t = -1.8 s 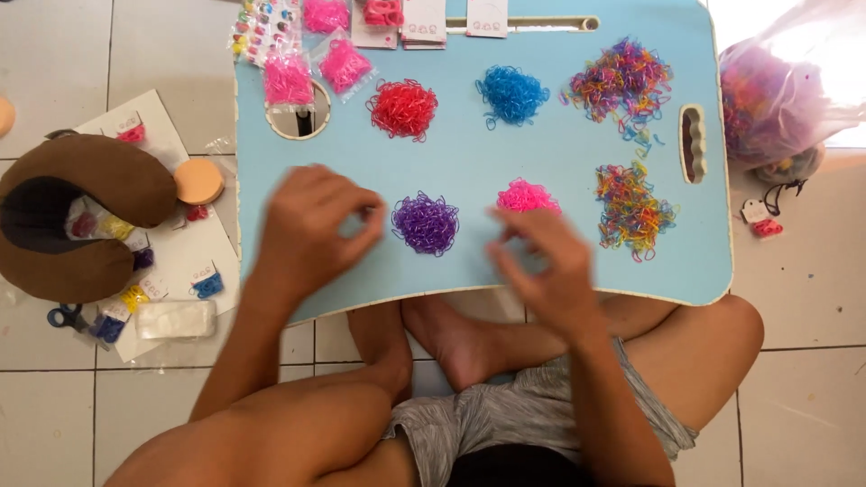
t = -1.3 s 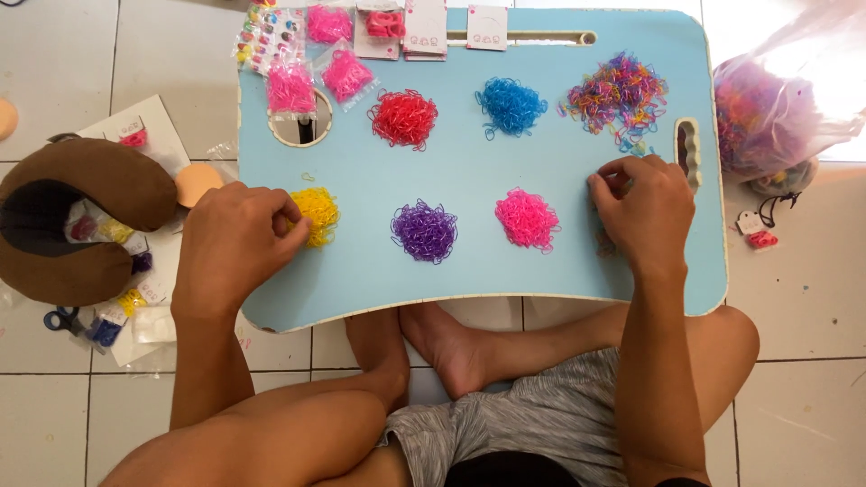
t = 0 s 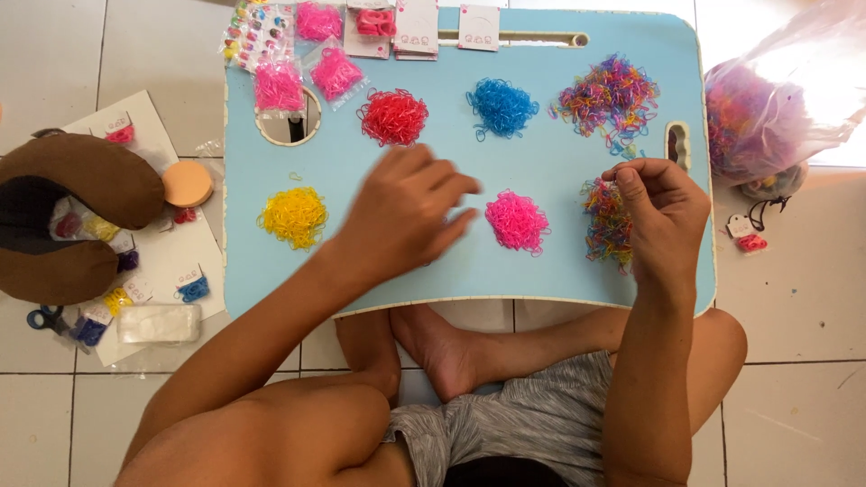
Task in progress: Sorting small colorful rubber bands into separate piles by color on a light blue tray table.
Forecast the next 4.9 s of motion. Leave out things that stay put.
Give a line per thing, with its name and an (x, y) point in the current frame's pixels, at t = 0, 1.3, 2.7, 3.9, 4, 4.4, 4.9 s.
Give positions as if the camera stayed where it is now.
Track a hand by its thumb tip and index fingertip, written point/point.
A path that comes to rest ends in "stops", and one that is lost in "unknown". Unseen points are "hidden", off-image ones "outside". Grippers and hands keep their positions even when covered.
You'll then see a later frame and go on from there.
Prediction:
small rubber band: (608, 177) (624, 213) hidden hidden hidden hidden hidden
blue rubber band: hidden hidden hidden hidden hidden (579, 198) (562, 212)
left hand: (468, 206)/(473, 187) (617, 226)/(621, 223) (451, 115)/(451, 104) (501, 177)/(501, 157) (502, 178)/(502, 159) (527, 201)/(526, 175) (534, 197)/(533, 196)
right hand: (623, 172)/(622, 167) (637, 207)/(624, 206) (589, 191)/(592, 177) (609, 197)/(603, 192) (610, 196)/(603, 191) (585, 200)/(589, 202) (570, 210)/(570, 209)

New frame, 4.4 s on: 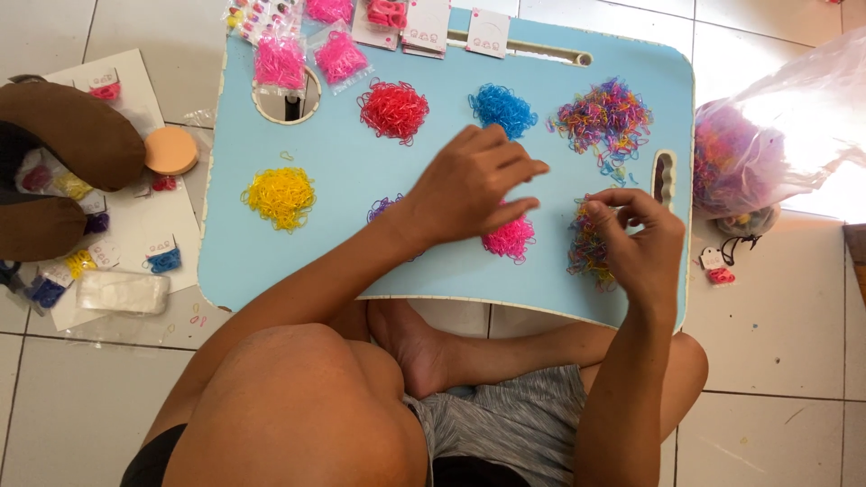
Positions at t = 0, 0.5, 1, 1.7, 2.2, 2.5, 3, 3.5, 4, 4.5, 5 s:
blue rubber band: (582, 200) (566, 211) (558, 214) hidden hidden hidden hidden hidden hidden hidden hidden
left hand: (536, 197)/(538, 171) (543, 194)/(542, 192) (555, 220)/(557, 206) (505, 112)/(517, 101) (534, 242)/(555, 191) (534, 235)/(539, 199) (532, 230)/(537, 206) (529, 234)/(538, 200) stops
right hand: (588, 202)/(592, 205) (575, 209)/(574, 209) (553, 214)/(557, 214) (618, 214)/(623, 207) (633, 210)/(632, 209) (642, 213)/(632, 206) (658, 217)/(648, 200) (661, 229)/(659, 208) (634, 233)/(633, 230) (613, 227)/(613, 228) (618, 222)/(615, 221)

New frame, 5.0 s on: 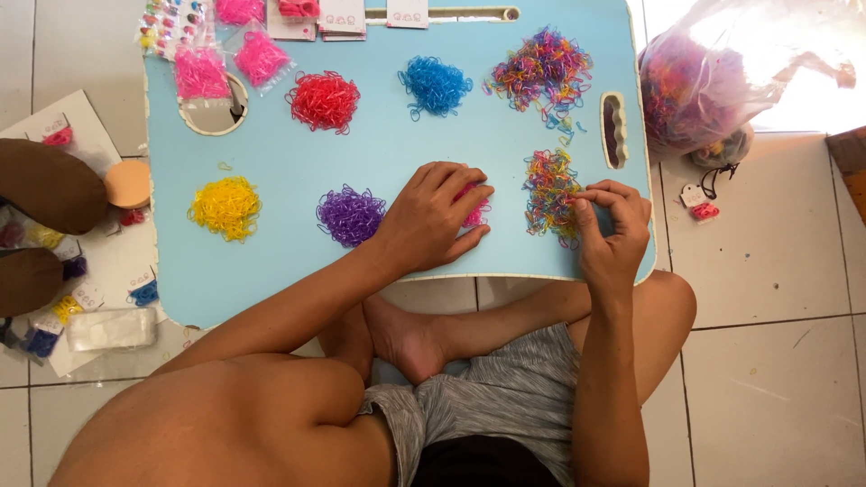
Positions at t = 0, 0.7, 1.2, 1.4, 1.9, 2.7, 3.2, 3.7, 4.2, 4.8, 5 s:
pink rubber band: hidden hidden hidden hidden hidden hidden hidden hidden (545, 116) (474, 161) (474, 161)
left hand: (486, 224)/(488, 190) (487, 225)/(488, 190) (486, 225)/(489, 190) (486, 226)/(487, 191) (484, 227)/(486, 192) (488, 231)/(488, 189) (492, 232)/(494, 165) (489, 227)/(493, 167) (487, 225)/(490, 161) (488, 234)/(447, 177) (474, 288)/(451, 250)
right hand: (579, 197)/(576, 196) (528, 191)/(567, 146) (501, 194)/(523, 156) (525, 186)/(529, 170) (528, 169)/(537, 160) (564, 115)/(566, 107) (566, 100)/(562, 99) (564, 107)/(563, 109) (551, 118)/(556, 108) (519, 149)/(518, 139) (514, 161)/(501, 146)

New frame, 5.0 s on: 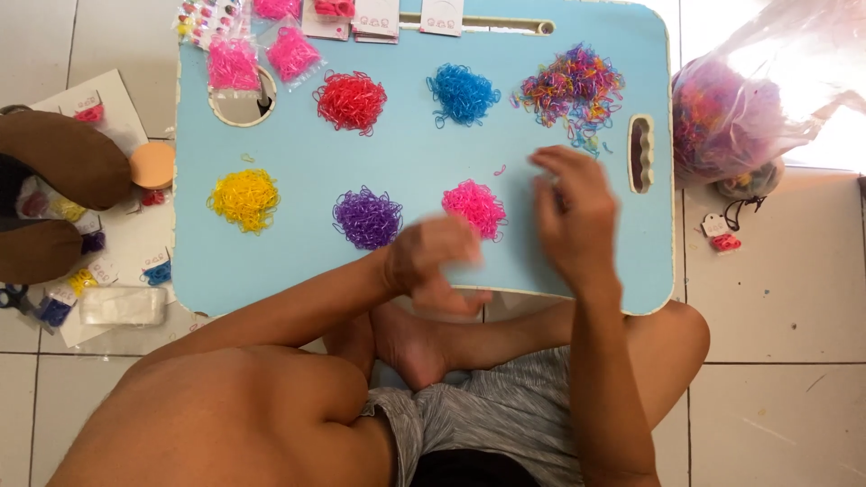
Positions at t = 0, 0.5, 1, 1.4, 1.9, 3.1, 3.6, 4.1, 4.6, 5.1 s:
purple rubber band: hidden hidden hidden hidden hidden (503, 212) (383, 197) hidden hidden hidden
left hand: (490, 298)/(472, 259) (482, 316)/(514, 354) (490, 300)/(519, 320) (495, 282)/(496, 267) (500, 282)/(496, 268) (499, 209)/(494, 207) (373, 203)/(376, 194) (370, 208)/(372, 200) (368, 201)/(369, 194) (370, 202)/(373, 191)
right hand: (541, 176)/(529, 160) (425, 221)/(445, 175) (452, 202)/(453, 197) (573, 153)/(574, 143) (616, 122)/(615, 117) (506, 209)/(501, 209) (604, 165)/(603, 151) (578, 157)/(583, 148) (560, 177)/(564, 172) (542, 168)/(547, 167)

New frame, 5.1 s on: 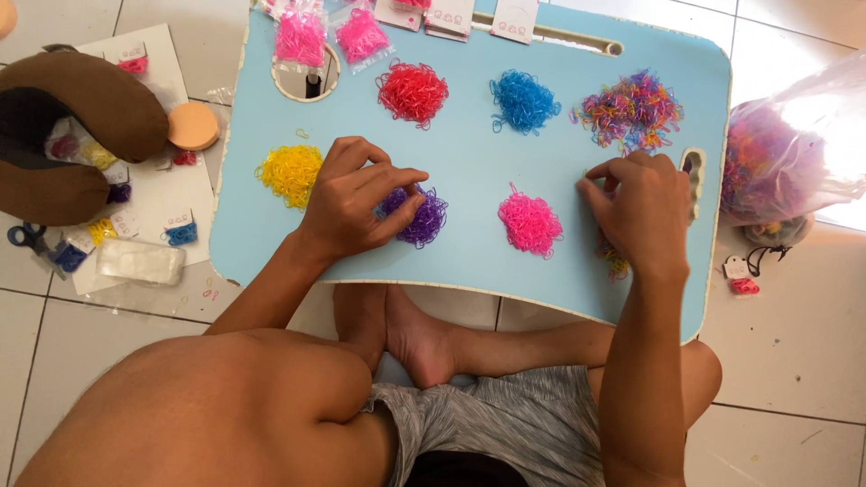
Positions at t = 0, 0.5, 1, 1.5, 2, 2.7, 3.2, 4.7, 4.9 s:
yellow rubber band: hidden (458, 224) (310, 142) hidden hidden hidden hidden hidden hidden
dark rubber band: hidden hidden hidden hidden hidden (564, 182) (540, 182) hidden hidden
left hand: (417, 191)/(423, 179) (453, 227)/(455, 219) (303, 149)/(299, 147) (414, 172)/(411, 159) (496, 131)/(493, 111) (550, 194)/(561, 175) (510, 156)/(511, 155) (462, 160)/(469, 144) (463, 161)/(471, 145)
right hand: (589, 179)/(594, 179) (457, 222)/(458, 226) (600, 208)/(598, 204) (644, 199)/(647, 191) (630, 190)/(636, 195) (573, 169)/(565, 186) (551, 172)/(543, 183) (639, 174)/(642, 166) (645, 171)/(646, 164)

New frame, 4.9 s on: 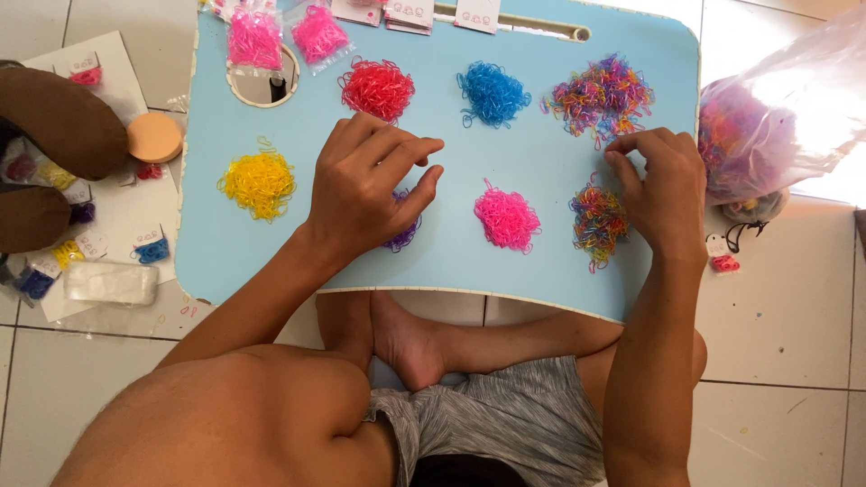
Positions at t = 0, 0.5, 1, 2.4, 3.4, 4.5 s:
blue rubber band: hidden (574, 170) (526, 192) hidden hidden hidden
left hand: (432, 162)/(438, 145) (509, 191)/(523, 162) (515, 190)/(518, 187) (523, 127)/(522, 92) (523, 125)/(529, 63) (519, 72)/(493, 18)
right hand: (614, 159)/(615, 152) (574, 175)/(596, 163) (533, 195)/(539, 195) (624, 158)/(627, 152) stops

